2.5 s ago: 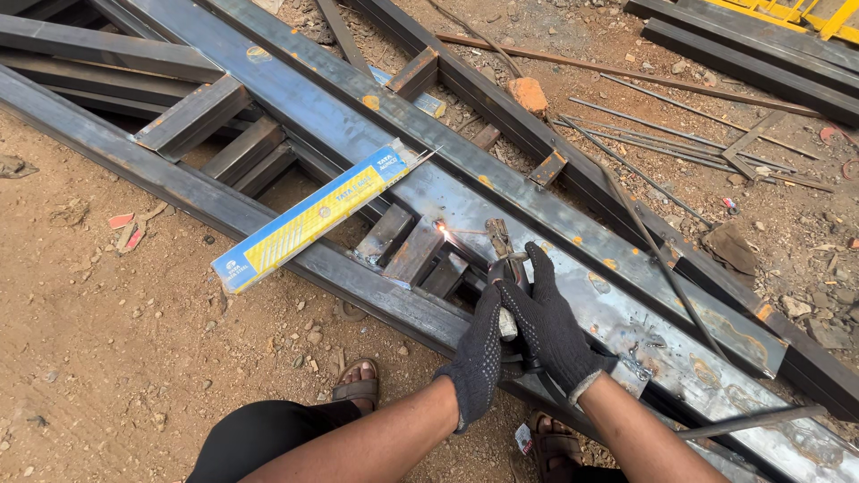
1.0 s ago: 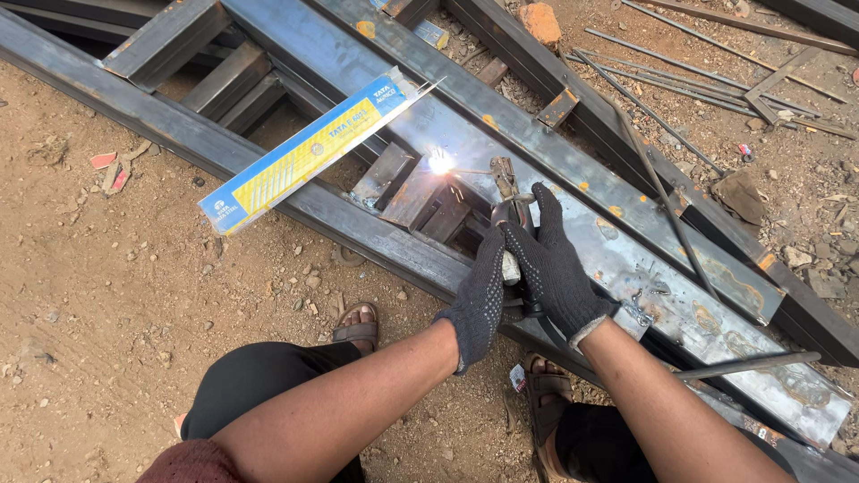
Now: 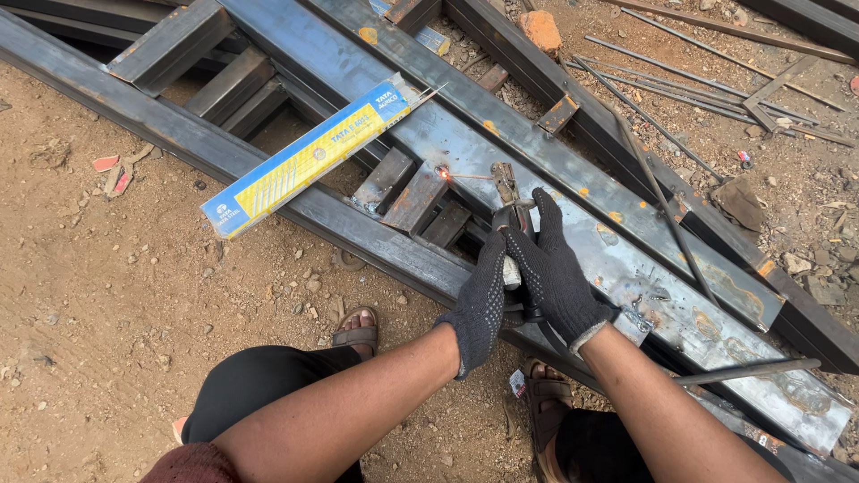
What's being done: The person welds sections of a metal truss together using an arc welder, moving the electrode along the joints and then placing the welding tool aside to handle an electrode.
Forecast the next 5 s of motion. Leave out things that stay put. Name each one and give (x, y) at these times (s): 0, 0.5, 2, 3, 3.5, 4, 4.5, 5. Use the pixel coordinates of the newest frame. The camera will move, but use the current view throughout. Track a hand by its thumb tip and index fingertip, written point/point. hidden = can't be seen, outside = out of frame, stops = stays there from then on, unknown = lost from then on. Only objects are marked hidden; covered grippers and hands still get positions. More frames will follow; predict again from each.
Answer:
left hand: (495, 240)/(525, 260) (500, 238)/(527, 254) (496, 237)/(528, 262) (494, 236)/(523, 254) (494, 233)/(528, 250) (493, 236)/(527, 253) (494, 234)/(529, 256) (497, 234)/(520, 241)

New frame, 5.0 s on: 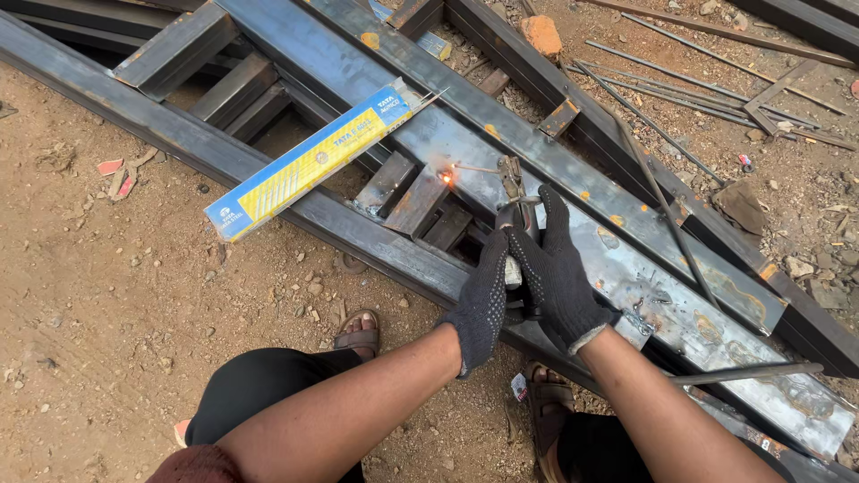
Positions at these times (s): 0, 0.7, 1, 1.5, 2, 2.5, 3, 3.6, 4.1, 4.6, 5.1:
left hand: (498, 237)/(521, 244) (493, 239)/(527, 253) (494, 241)/(512, 254) (496, 238)/(529, 262) (491, 240)/(522, 257) (494, 238)/(529, 262) (492, 238)/(524, 252) (493, 238)/(521, 249) (491, 239)/(523, 257) (492, 236)/(520, 248) (491, 238)/(517, 255)

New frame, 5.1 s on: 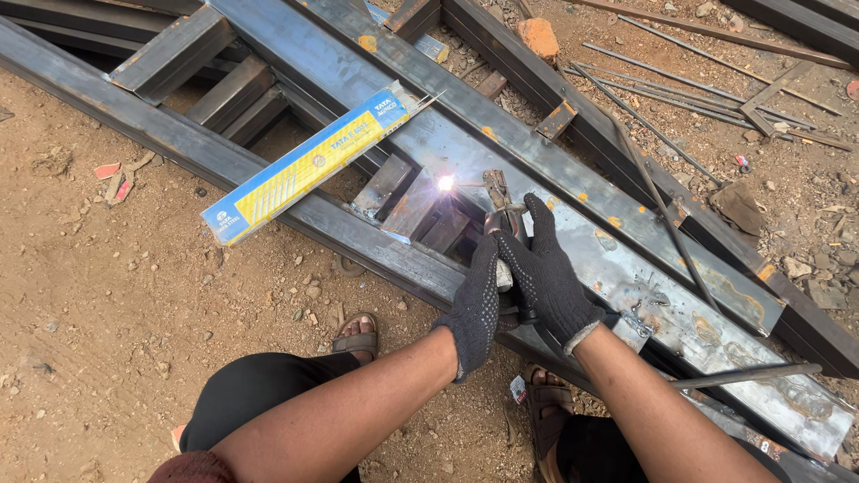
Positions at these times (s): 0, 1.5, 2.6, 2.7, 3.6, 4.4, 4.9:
right hand: (499, 236)/(527, 198) (504, 230)/(544, 189) (501, 228)/(541, 190) (502, 231)/(535, 191) (497, 231)/(531, 196) (493, 233)/(524, 199) (498, 226)/(538, 187)

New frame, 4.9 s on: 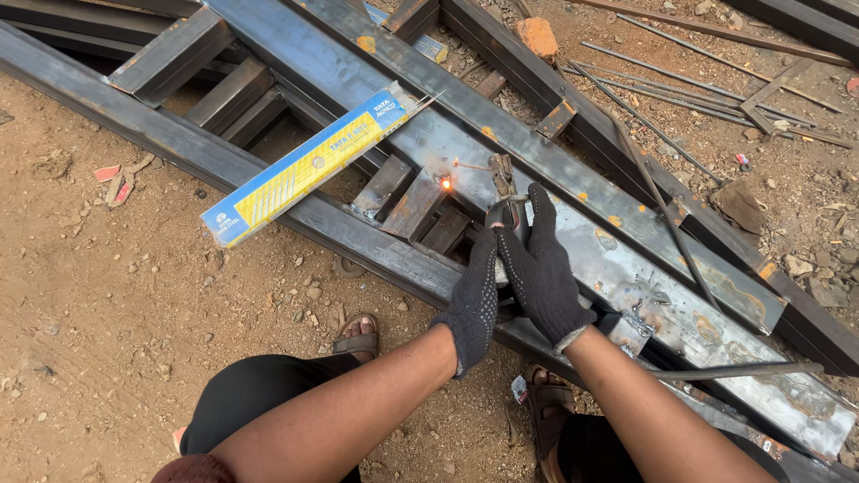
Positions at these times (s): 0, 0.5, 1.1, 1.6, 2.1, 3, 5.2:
welding electrode holder with clamped rod: (506, 216) (499, 224) (510, 216) (527, 241) (585, 230) (676, 235) hidden
left hand: (488, 233)/(514, 250) (483, 237)/(500, 252) (488, 232)/(515, 247) (507, 248)/(532, 264) (449, 351)/(436, 306) (437, 95)/(441, 92) (650, 149)/(648, 69)
right hand: (498, 226)/(538, 187) (493, 232)/(524, 196) (496, 222)/(543, 185) (511, 244)/(555, 194) (651, 193)/(593, 194) (745, 201)/(671, 198) unknown

